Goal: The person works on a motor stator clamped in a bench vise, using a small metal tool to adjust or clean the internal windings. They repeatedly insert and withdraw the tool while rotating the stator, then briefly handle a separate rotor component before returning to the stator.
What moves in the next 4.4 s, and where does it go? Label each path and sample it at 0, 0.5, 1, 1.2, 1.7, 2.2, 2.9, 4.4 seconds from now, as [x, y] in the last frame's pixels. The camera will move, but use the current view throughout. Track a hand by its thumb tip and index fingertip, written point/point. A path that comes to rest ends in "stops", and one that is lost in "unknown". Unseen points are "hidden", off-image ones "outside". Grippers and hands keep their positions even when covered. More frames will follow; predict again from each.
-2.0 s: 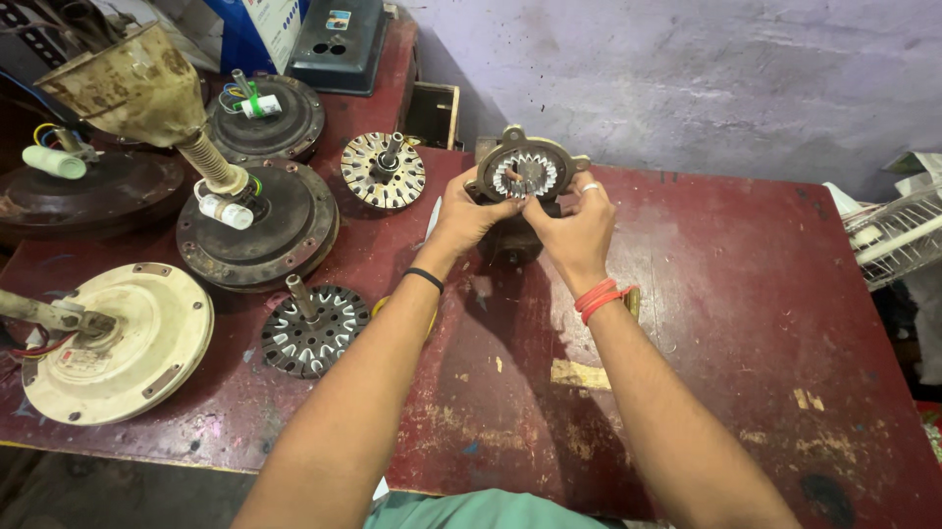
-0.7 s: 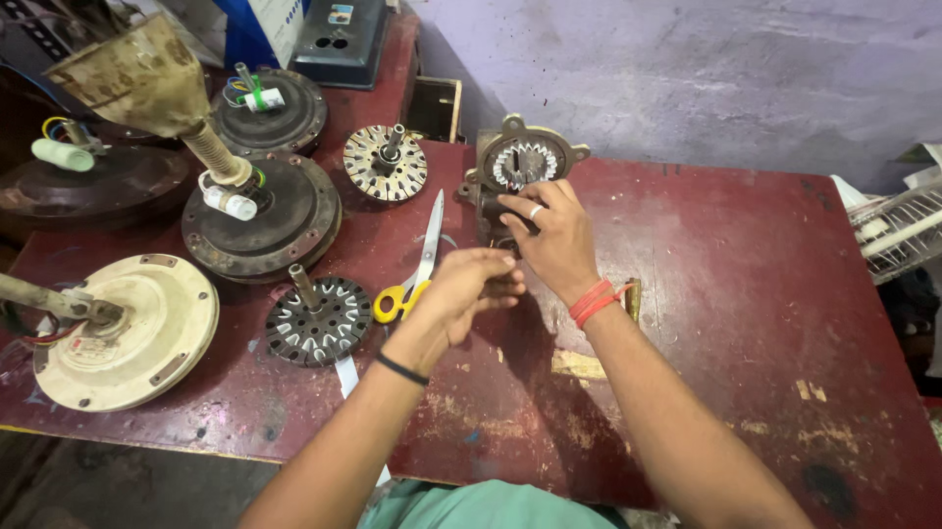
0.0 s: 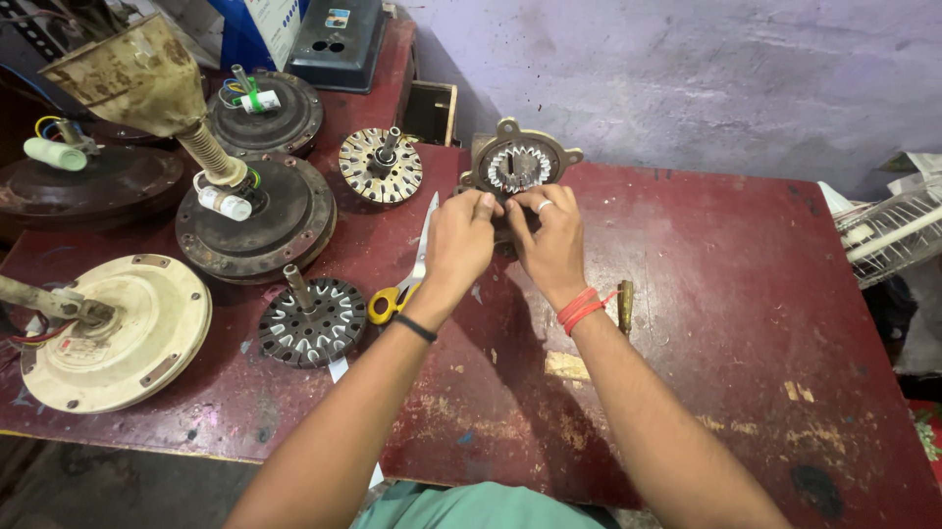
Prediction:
left hand: [488, 194]/[492, 209] [499, 187]/[500, 205] [506, 186]/[506, 210] [504, 185]/[505, 210] [500, 180]/[513, 208] [498, 184]/[508, 210] [503, 178]/[506, 201] [489, 190]/[454, 170]
right hand: [510, 205]/[514, 202] [517, 197]/[529, 192] [518, 184]/[586, 145] [514, 190]/[535, 148] [523, 196]/[516, 155] [516, 193]/[511, 163] [520, 194]/[512, 160] [519, 196]/[510, 170]

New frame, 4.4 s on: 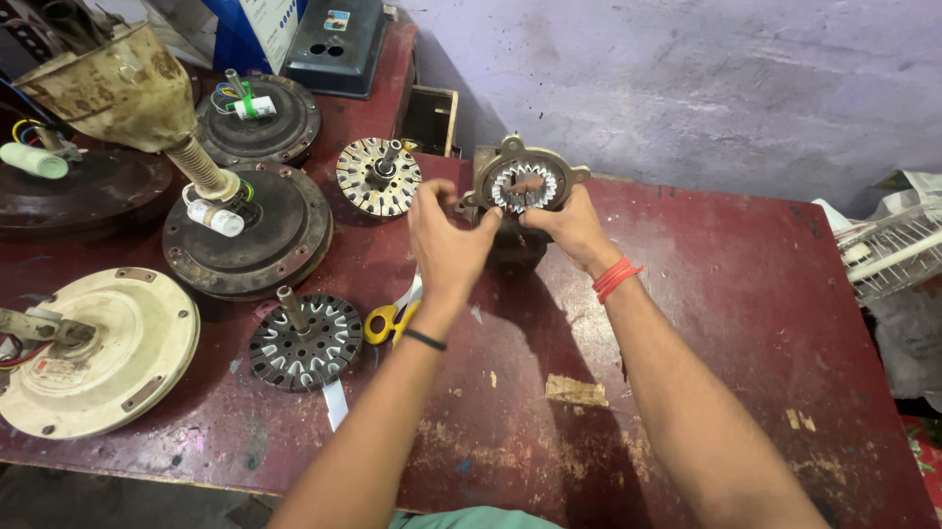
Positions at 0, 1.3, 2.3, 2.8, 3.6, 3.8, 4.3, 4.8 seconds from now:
small brass-coloured metal tool: [621, 364] [621, 364] [621, 364] [625, 338] [538, 267] [535, 265] [530, 262] [532, 257]
left hand: [496, 215]/[460, 192] [514, 218]/[512, 184] [502, 162]/[509, 145] [502, 165]/[512, 150] [510, 171]/[517, 154] stops
right hand: [525, 218]/[517, 191] [530, 208]/[529, 179] [536, 210]/[528, 190] [616, 342]/[637, 316] [535, 255]/[556, 231] [532, 254]/[553, 229] [528, 256]/[548, 228] [532, 245]/[549, 237]

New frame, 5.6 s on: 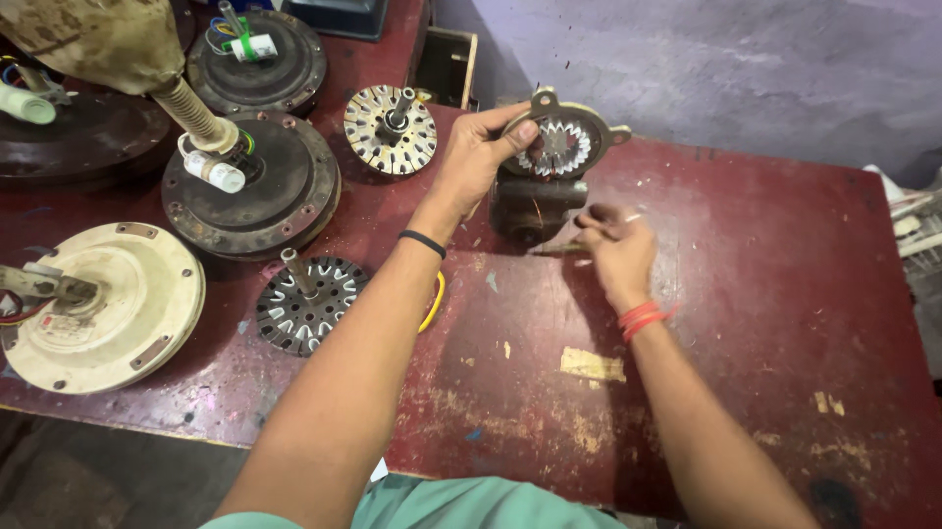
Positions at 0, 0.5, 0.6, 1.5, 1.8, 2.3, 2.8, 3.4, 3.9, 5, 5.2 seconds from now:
small brass-coloured metal tool: [567, 245] [575, 260] [588, 255] [568, 237] [554, 239] [558, 235] [571, 227] [531, 227] [536, 221] [597, 298] [597, 298]
left hand: [535, 125]/[542, 103] [536, 131]/[545, 108] [537, 133]/[546, 110] [536, 134]/[544, 110] [536, 133]/[544, 111] [537, 132]/[546, 112] [536, 131]/[544, 109] [539, 133]/[547, 114] [539, 132]/[550, 111] [558, 126]/[569, 111] [550, 117]/[563, 110]
right hand: [586, 221]/[592, 198] [582, 268]/[587, 256] [596, 266]/[598, 254] [555, 241]/[564, 227] [543, 242]/[549, 228] [549, 243]/[556, 228] [551, 225]/[554, 230] [525, 241]/[524, 228] [525, 229]/[533, 216] [525, 245]/[530, 254] [533, 245]/[529, 255]

